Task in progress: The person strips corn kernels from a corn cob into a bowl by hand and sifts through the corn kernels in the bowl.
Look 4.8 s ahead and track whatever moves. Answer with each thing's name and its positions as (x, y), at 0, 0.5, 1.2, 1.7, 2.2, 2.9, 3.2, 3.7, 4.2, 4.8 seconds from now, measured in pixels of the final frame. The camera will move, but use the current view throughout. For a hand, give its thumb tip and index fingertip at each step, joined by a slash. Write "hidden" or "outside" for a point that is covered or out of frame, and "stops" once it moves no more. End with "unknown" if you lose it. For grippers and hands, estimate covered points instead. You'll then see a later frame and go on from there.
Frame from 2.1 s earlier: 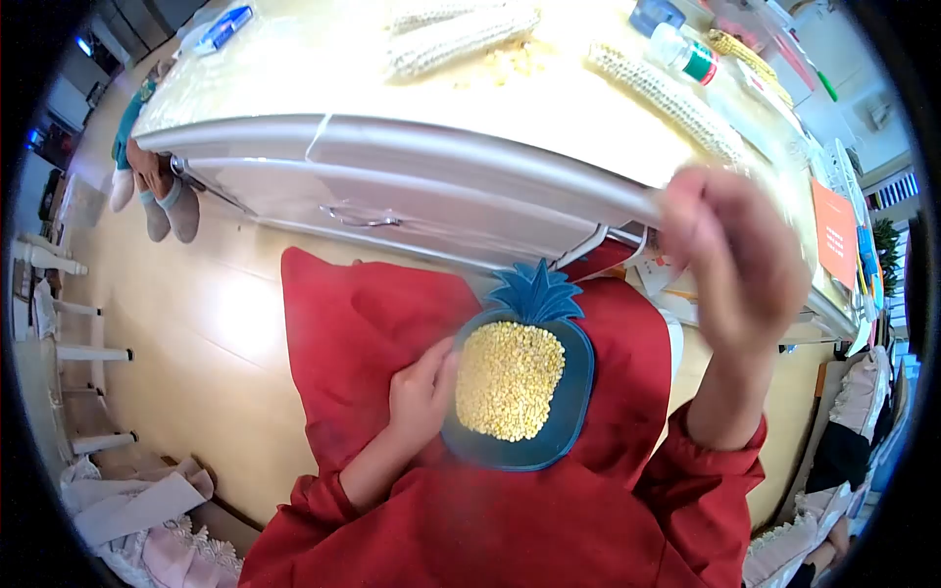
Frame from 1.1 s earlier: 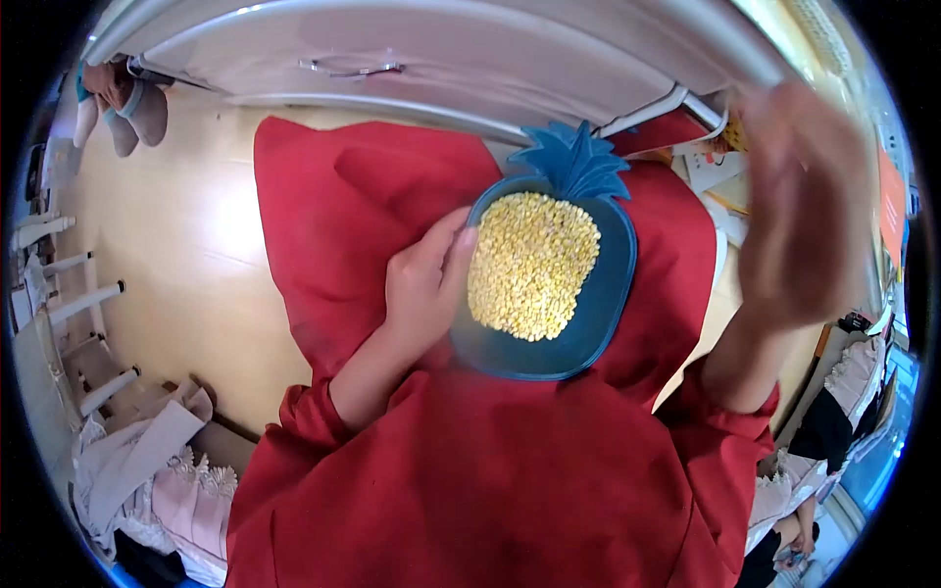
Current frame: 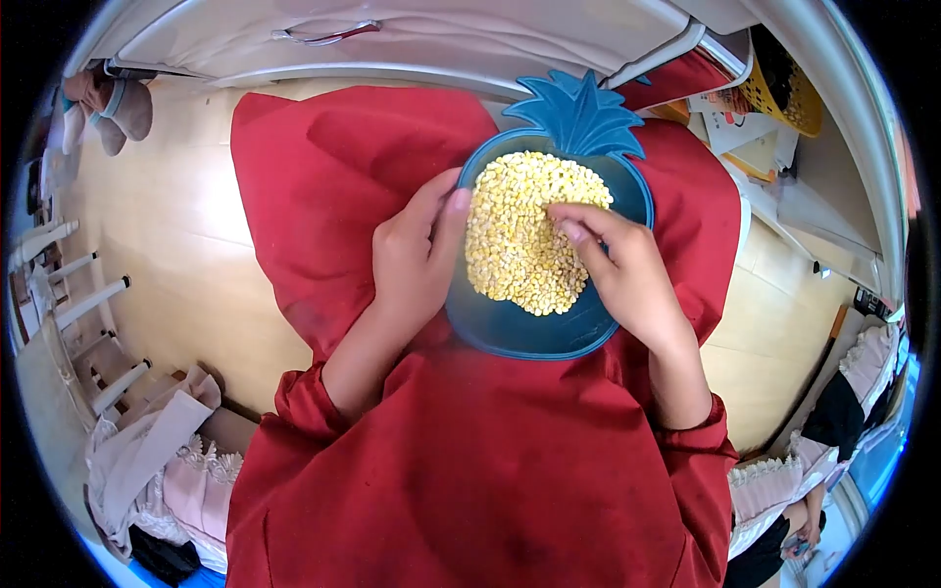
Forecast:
small bit of corn debris: hidden hidden hidden hidden hidden (564, 160) (577, 163) outside hidden hidden
right hand: (570, 231)/(559, 215) (535, 332)/(512, 297) (590, 233)/(576, 209) (603, 220)/(595, 186) (585, 204)/(592, 182) (570, 167)/(573, 164) (581, 173)/(582, 169) (772, 31)/outside unknown

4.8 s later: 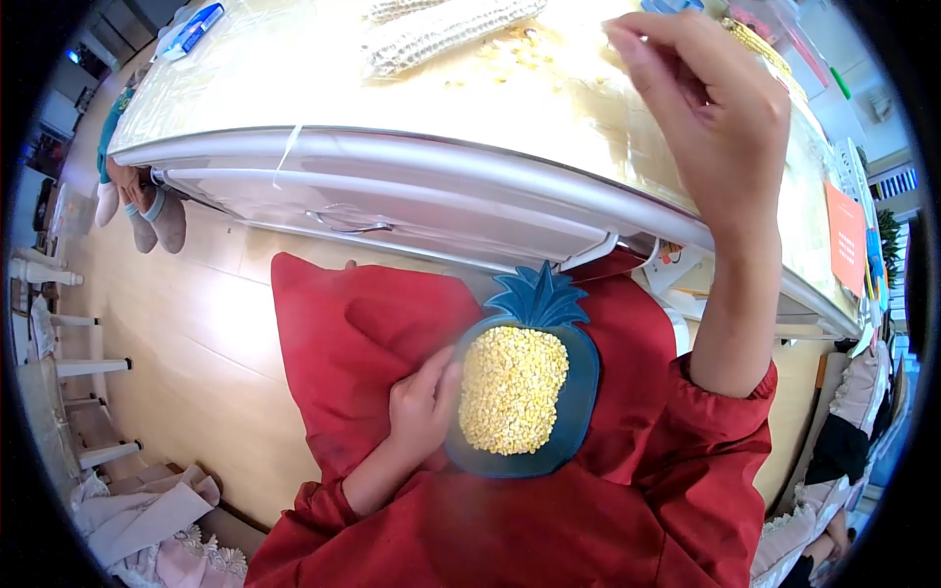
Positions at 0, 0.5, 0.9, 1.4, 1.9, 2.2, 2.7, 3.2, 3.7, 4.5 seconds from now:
right hand: (638, 48)/(636, 40) (535, 388)/(526, 365) (487, 401)/(488, 368) (517, 457)/(487, 440) (571, 387)/(570, 380) (569, 382)/(568, 380) (553, 385)/(555, 387) (559, 376)/(556, 374) (572, 386)/(571, 384) (568, 396)/(566, 380)

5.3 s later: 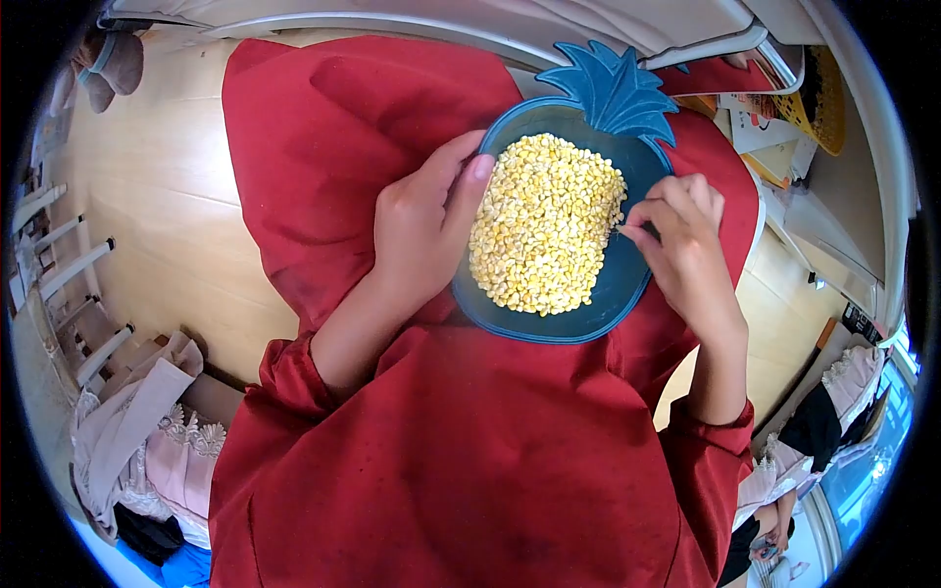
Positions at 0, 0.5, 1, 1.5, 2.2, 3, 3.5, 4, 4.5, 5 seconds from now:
blue pineapple-shaped bowl of corn kernels: (562, 219) (578, 220) (581, 210) (585, 209) (586, 207) (556, 233) stops
small bit of corn debris: (617, 228) (743, 173) hidden hidden hidden hidden hidden hidden hidden hidden
right hand: (637, 233)/(642, 221) (746, 193)/(790, 189) unknown

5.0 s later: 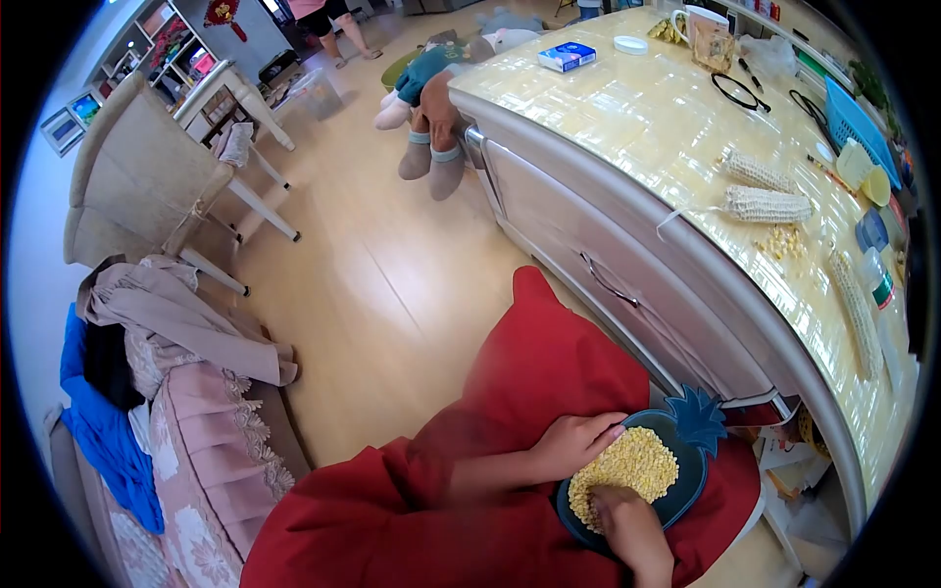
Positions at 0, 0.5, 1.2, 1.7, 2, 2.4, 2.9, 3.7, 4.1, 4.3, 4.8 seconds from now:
small pale corn kernel piece: hidden hidden hidden hidden hidden hidden hidden (640, 480) (650, 476) (683, 478) (826, 241)
right hand: (599, 506)/(595, 495) (637, 488)/(634, 473) (633, 494)/(625, 474) (675, 479)/(672, 464) (655, 491)/(657, 478) (637, 496)/(638, 490) (638, 492)/(638, 488) (644, 485)/(644, 488) (655, 478)/(649, 487) (687, 477)/(688, 477) (834, 257)/(837, 247)

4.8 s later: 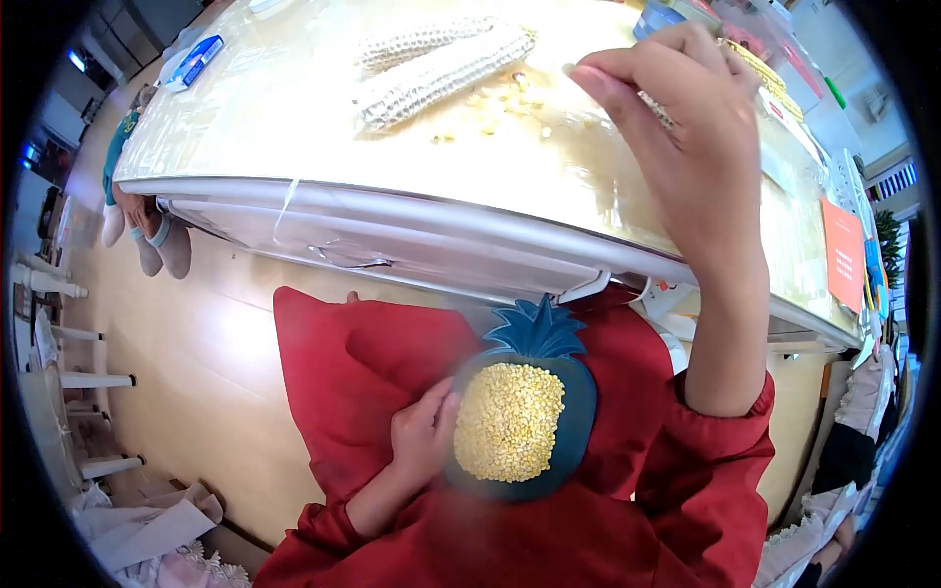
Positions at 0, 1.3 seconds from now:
right hand: (594, 82)/(595, 65) (512, 477)/(495, 458)

